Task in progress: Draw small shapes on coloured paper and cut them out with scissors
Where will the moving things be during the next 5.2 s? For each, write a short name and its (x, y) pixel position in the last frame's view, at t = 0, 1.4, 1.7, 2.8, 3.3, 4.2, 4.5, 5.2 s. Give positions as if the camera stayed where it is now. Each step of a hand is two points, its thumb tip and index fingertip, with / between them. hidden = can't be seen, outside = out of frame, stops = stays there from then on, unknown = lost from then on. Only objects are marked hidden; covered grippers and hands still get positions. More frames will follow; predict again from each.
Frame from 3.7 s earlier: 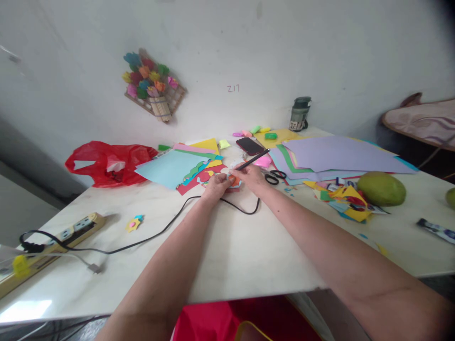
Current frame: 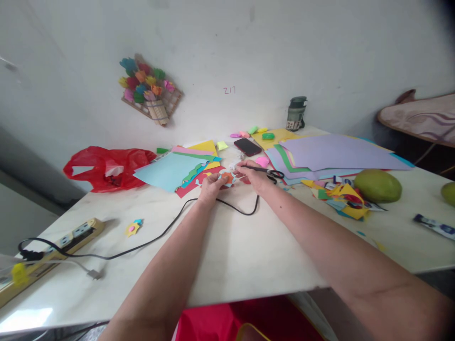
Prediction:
black pen: (255, 169) (249, 173) (250, 176) (258, 159) (252, 161) stops
small light blue paper piece: (232, 182) (232, 170) (232, 172) (231, 184) (235, 183) stops
right hand: (237, 167)/(237, 167) (235, 173)/(236, 166) (235, 174)/(234, 167) (235, 162)/(235, 169) (230, 171)/(231, 171) stops

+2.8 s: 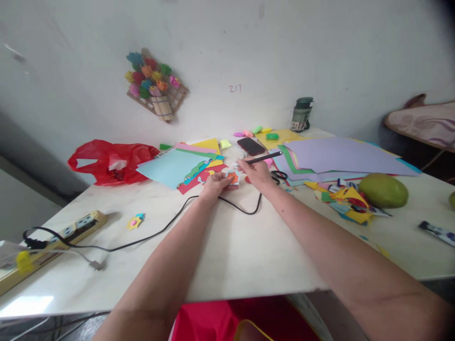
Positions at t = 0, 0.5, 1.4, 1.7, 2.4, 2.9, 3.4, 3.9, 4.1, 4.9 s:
right hand: (239, 160)/(238, 168) (233, 170)/(234, 170) (232, 170)/(233, 171) (232, 170)/(233, 171) (233, 170)/(233, 171) (235, 169)/(234, 170) stops

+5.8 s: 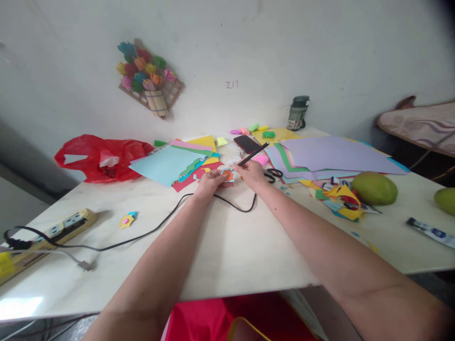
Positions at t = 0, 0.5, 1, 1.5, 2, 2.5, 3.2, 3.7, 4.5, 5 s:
black pen: (252, 153) (253, 154) (252, 154) (252, 154) (252, 154) (251, 153) (249, 154) (247, 154) (258, 152) (251, 167)

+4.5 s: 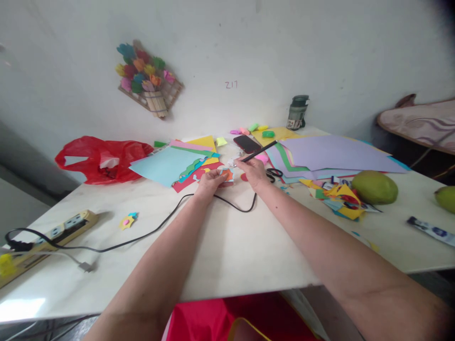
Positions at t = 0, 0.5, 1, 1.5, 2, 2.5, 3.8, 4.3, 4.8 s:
black pen: (258, 152) (251, 168) (252, 170) (253, 168) (253, 168) (252, 170) (259, 166) (252, 166) (253, 168)
small light blue paper piece: (230, 178) (232, 177) (231, 179) (232, 178) (232, 176) (232, 179) (243, 159) (243, 172) (241, 177)
left hand: (232, 174)/(228, 175) (232, 174)/(225, 176) (224, 167)/(225, 175) (227, 175)/(226, 176) (229, 171)/(226, 174) (230, 172)/(222, 178) (221, 166)/(215, 170) (224, 168)/(222, 174) (227, 169)/(221, 176)
right hand: (235, 160)/(234, 163) (232, 163)/(234, 167) (230, 167)/(234, 173) (233, 164)/(236, 172) (233, 165)/(235, 171) (231, 166)/(234, 172) (249, 156)/(247, 160) (248, 166)/(247, 170) (247, 163)/(247, 166)

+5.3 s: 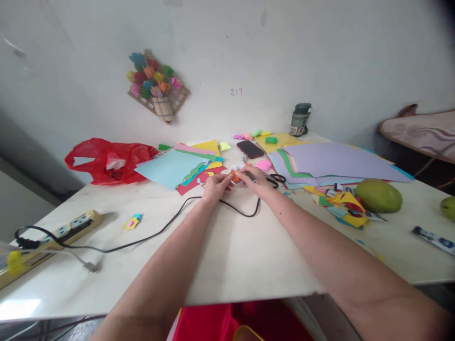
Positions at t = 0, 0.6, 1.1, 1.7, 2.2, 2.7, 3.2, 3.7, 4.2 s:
small red paper piece: hidden (204, 177) (203, 177) (204, 177) (203, 177) (204, 173) (227, 177) (230, 183) (231, 185)
left hand: (232, 172)/(232, 181) (206, 178)/(202, 176) (206, 179)/(200, 172) (205, 180)/(201, 174) (199, 173)/(198, 175) (207, 170)/(202, 168) (229, 176)/(225, 176) (232, 175)/(230, 178) (236, 179)/(229, 180)

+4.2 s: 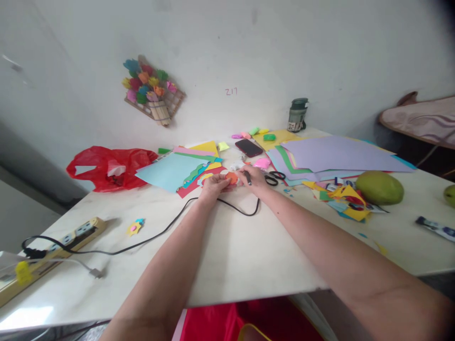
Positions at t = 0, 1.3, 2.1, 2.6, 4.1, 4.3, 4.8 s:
right hand: (235, 173)/(239, 178) (232, 175)/(239, 179) (234, 169)/(237, 176) (232, 177)/(238, 179) (240, 173)/(239, 170) (236, 180)/(236, 175) (238, 183)/(234, 179)

